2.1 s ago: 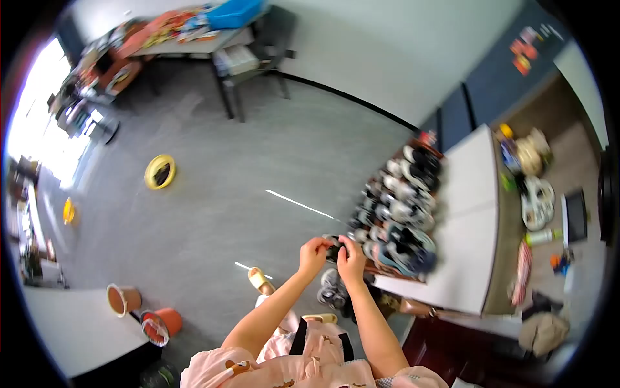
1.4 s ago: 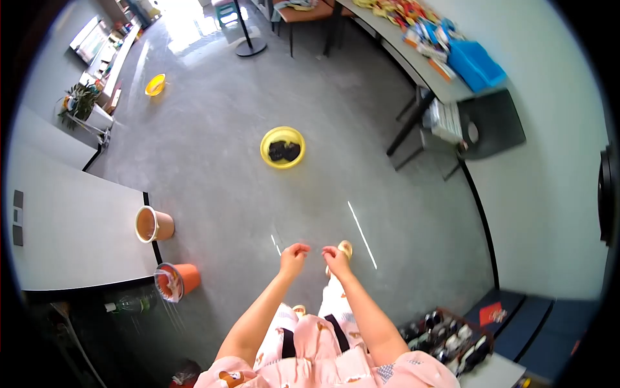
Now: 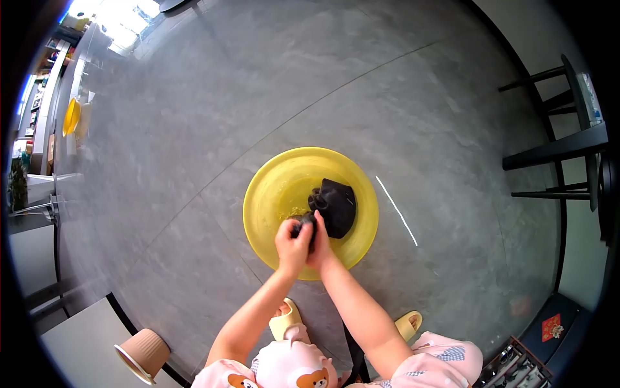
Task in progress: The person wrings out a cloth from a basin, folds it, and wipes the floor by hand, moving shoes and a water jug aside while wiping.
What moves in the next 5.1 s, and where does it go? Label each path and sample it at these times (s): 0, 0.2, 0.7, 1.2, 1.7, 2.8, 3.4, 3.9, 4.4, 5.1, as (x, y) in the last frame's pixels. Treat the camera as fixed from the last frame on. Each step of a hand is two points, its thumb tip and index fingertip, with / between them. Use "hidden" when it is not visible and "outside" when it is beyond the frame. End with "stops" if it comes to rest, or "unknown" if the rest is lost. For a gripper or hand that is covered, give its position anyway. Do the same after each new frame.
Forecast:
dark navy cloth: (304, 227) (303, 225) (301, 233) (304, 236) (312, 233) (318, 212) (436, 256) (457, 312) (496, 307) (438, 294)
left hand: (308, 225)/(302, 229) (315, 229)/(305, 232) (304, 234)/(305, 237) (281, 220)/(294, 234) (311, 231)/(312, 226) (282, 193)/(308, 192) (431, 244)/(419, 242) (458, 303)/(458, 294) (483, 308)/(488, 304) (443, 268)/(447, 261)
right hand: (319, 212)/(293, 217) (307, 218)/(292, 218) (307, 212)/(294, 226) (304, 214)/(299, 225) (315, 215)/(300, 215) (351, 200)/(333, 202) (460, 267)/(461, 256) (466, 322)/(468, 314) (489, 339)/(491, 336) (457, 316)/(463, 315)

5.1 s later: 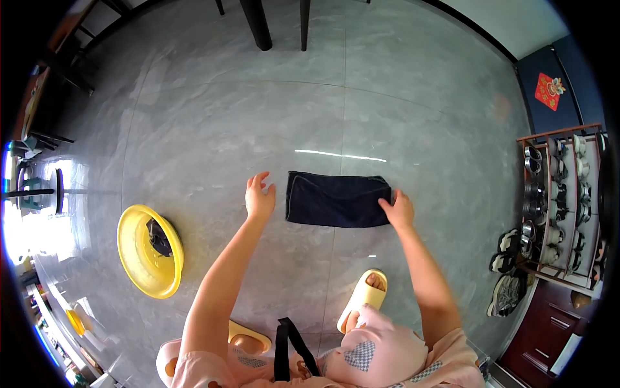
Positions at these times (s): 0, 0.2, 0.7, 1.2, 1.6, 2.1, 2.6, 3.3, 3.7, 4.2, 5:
dark navy cloth: (337, 200) (325, 199) (309, 204) (421, 174) (339, 163) (462, 236) (435, 184) (470, 177) (454, 150) (465, 165) (489, 207)
left hand: (272, 185)/(268, 176) (253, 206)/(256, 198) (266, 211)/(271, 205) (310, 207)/(316, 205) (318, 193)/(325, 191) (406, 189)/(413, 190) (450, 159)/(458, 166) (449, 152)/(459, 157) (449, 140)/(459, 141) (440, 119)/(445, 113) (443, 117)/(438, 104)
right hand: (385, 198)/(395, 189) (344, 205)/(352, 199) (297, 221)/(294, 199) (410, 164)/(429, 163) (324, 175)/(330, 152) (460, 227)/(469, 234) (424, 187)/(435, 172) (464, 165)/(474, 168) (444, 145)/(454, 139) (458, 156)/(469, 160) (490, 199)/(495, 210)

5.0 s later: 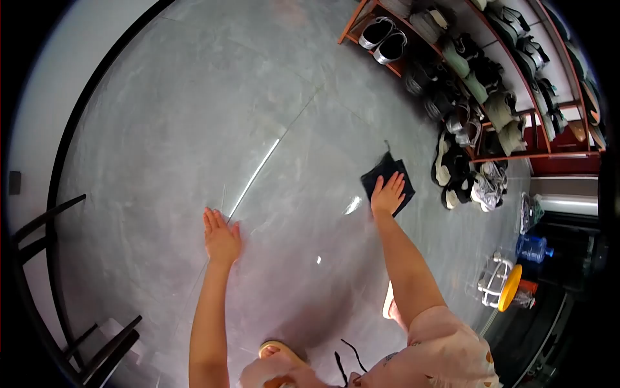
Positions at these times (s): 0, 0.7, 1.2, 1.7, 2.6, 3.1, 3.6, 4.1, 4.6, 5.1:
dark navy cloth: (387, 184) (290, 184) (351, 166) (291, 218) (179, 260) (295, 201) (190, 322) (256, 202) (154, 254) (271, 162)
left hand: (233, 224)/(215, 211) (262, 232)/(264, 214) (317, 241)/(319, 223) (313, 220)/(299, 200) (192, 252)/(172, 244) (321, 210)/(314, 191) (189, 308)/(174, 311) (283, 211)/(279, 189) (157, 233)/(141, 236) (294, 178)/(295, 156)
right hand: (380, 176)/(397, 172) (284, 203)/(276, 178) (333, 175)/(343, 153) (371, 203)/(365, 191) (345, 198)/(333, 187) (308, 199)/(301, 186) (289, 221)/(279, 213) (296, 205)/(287, 193) (298, 199)/(290, 188) (310, 175)/(303, 164)

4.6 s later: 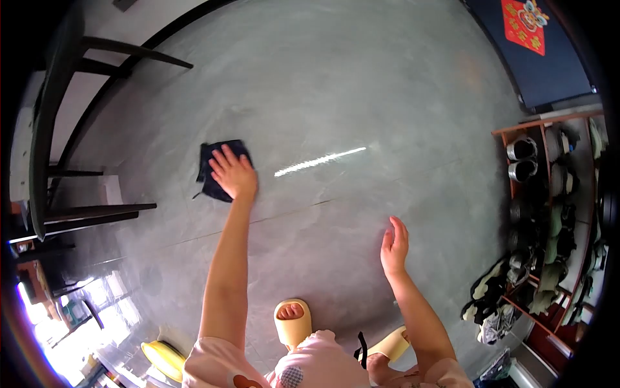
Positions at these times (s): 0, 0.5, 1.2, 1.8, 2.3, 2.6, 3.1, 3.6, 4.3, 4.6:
dark navy cloth: (225, 171) (393, 186) (343, 234) (371, 153) (322, 118) (392, 153) (266, 191) (444, 194) (344, 109) (448, 140)
left hand: (243, 156)/(225, 145) (401, 214)/(414, 198) (344, 264)/(363, 251) (395, 167)/(390, 142) (343, 123)/(330, 102) (413, 169)/(407, 145) (277, 179)/(254, 171) (455, 223)/(461, 212) (358, 106)/(345, 89) (461, 166)/(465, 153)
right hand: (390, 232)/(392, 219) (416, 223)/(419, 211) (368, 189)/(368, 183) (427, 193)/(423, 187) (443, 180)/(442, 173) (442, 159)/(440, 151) (436, 168)/(432, 162) (478, 175)/(476, 168) (471, 155)/(471, 145) (476, 129)/(474, 121)

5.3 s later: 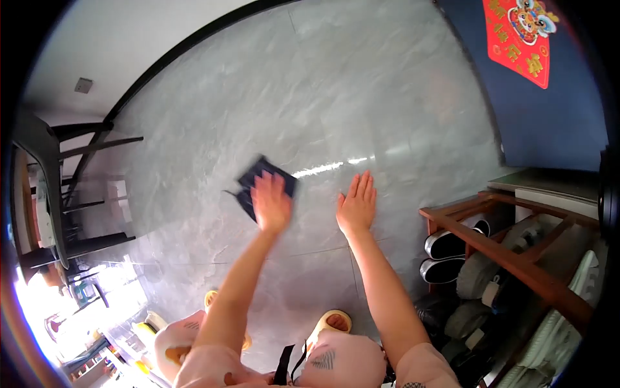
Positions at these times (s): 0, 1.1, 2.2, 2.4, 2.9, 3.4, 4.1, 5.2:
dark navy cloth: (264, 188) (370, 196) (326, 138) (324, 142) (338, 69) (410, 89) (407, 124) (471, 105)
left hand: (284, 196)/(276, 176) (351, 227)/(372, 227) (294, 173)/(311, 167) (265, 146)/(275, 138) (278, 81)/(286, 73) (295, 82)/(285, 64) (312, 87)/(286, 62) (350, 74)/(324, 47)
right hand: (341, 194)/(359, 175) (381, 211)/(390, 204) (305, 118)/(323, 113) (302, 143)/(325, 136) (318, 68)/(338, 56) (397, 91)/(412, 78) (390, 119)/(413, 117) (465, 94)/(480, 102)

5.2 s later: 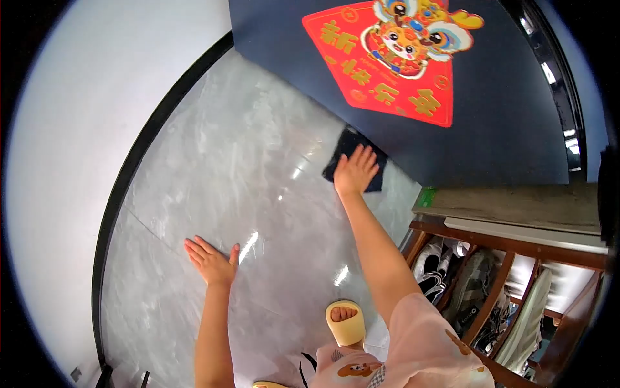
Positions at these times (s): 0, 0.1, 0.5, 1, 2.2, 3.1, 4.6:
dark navy cloth: (356, 161) (332, 142) (357, 164) (316, 144) (145, 198) (192, 330) outside
left hand: (236, 246)/(194, 238) (237, 248)/(194, 239) (237, 247)/(195, 239) (212, 227)/(171, 220) (198, 236)/(177, 221) (202, 365)/(196, 356) outside
right hand: (343, 156)/(362, 146) (318, 140)/(334, 126) (346, 162)/(363, 149) (302, 148)/(316, 130) (139, 215)/(132, 194) (207, 338)/(192, 337) (201, 350)/(191, 348)

